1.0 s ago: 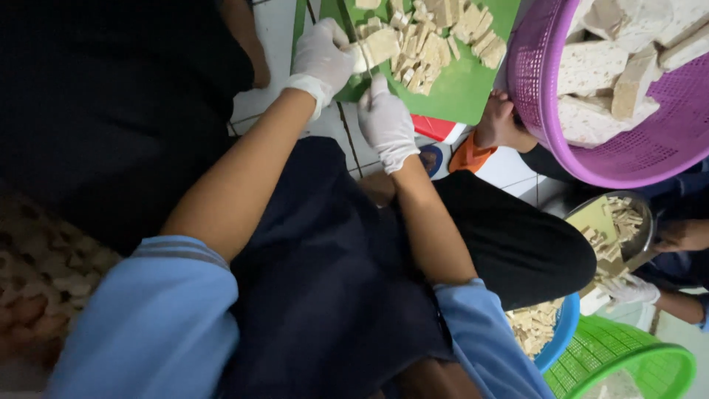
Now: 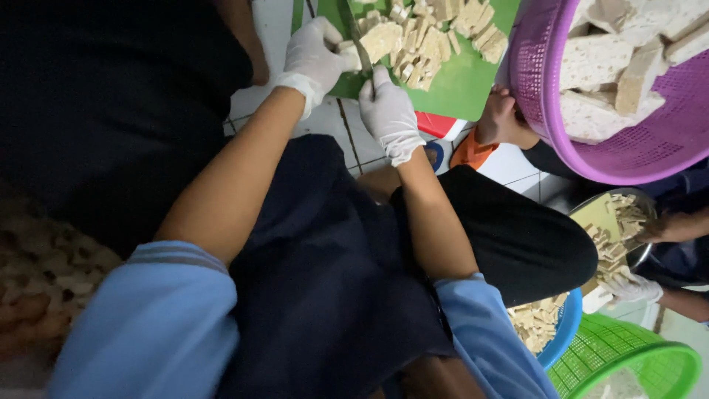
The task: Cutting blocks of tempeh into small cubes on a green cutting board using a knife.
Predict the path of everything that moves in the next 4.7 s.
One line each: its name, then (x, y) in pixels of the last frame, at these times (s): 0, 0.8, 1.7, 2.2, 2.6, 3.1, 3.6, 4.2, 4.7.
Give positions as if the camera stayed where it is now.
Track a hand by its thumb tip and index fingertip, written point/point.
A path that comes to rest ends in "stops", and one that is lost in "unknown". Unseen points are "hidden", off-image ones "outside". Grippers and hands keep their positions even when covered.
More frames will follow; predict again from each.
kitchen knife: (361, 51) (354, 48) (364, 48) (359, 46) (406, 39) (431, 27) (428, 24) (434, 21) (451, 22)
bunch of tempeh slices: (369, 47) (354, 53) (351, 49) (353, 55) (372, 36) (406, 26) (399, 27) (404, 32) (418, 35)
left hand: (354, 57)/(340, 50) (356, 62)/(342, 48) (347, 61)/(347, 42) (341, 63)/(348, 52) (376, 39)/(377, 12) (413, 26)/(418, 6) (416, 24)/(419, 1) (418, 36)/(426, 16) (432, 39)/(439, 29)
right hand: (370, 84)/(375, 82) (360, 86)/(370, 69) (366, 87)/(377, 74) (365, 87)/(372, 75) (399, 78)/(413, 70) (427, 68)/(439, 47) (422, 62)/(430, 32) (432, 54)/(438, 22) (447, 51)/(450, 26)

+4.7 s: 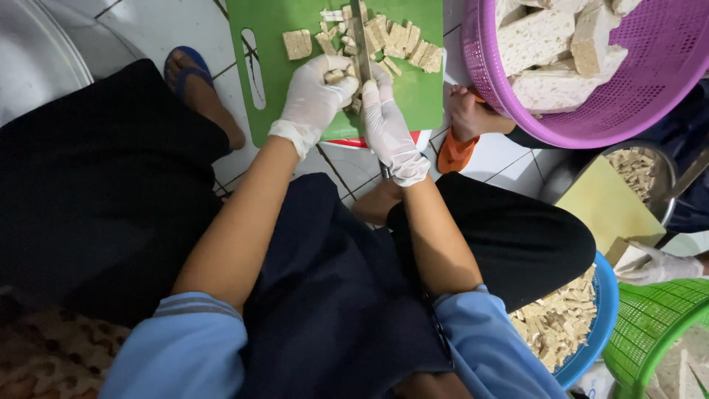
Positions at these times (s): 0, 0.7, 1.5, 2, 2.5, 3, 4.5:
kitchen knife: (363, 60) (355, 63) (352, 64) (366, 62) (352, 69) (353, 70) (363, 67)
left hand: (354, 78)/(358, 66) (334, 77)/(340, 51) (347, 81)/(353, 66) (331, 76)/(344, 53) (341, 70)/(349, 45) (343, 66)/(347, 46) (350, 82)/(357, 61)
right hand: (367, 86)/(365, 62) (361, 89)/(378, 57) (361, 89)/(355, 73) (375, 83)/(368, 76) (362, 87)/(348, 71) (360, 89)/(359, 61) (368, 88)/(368, 70)

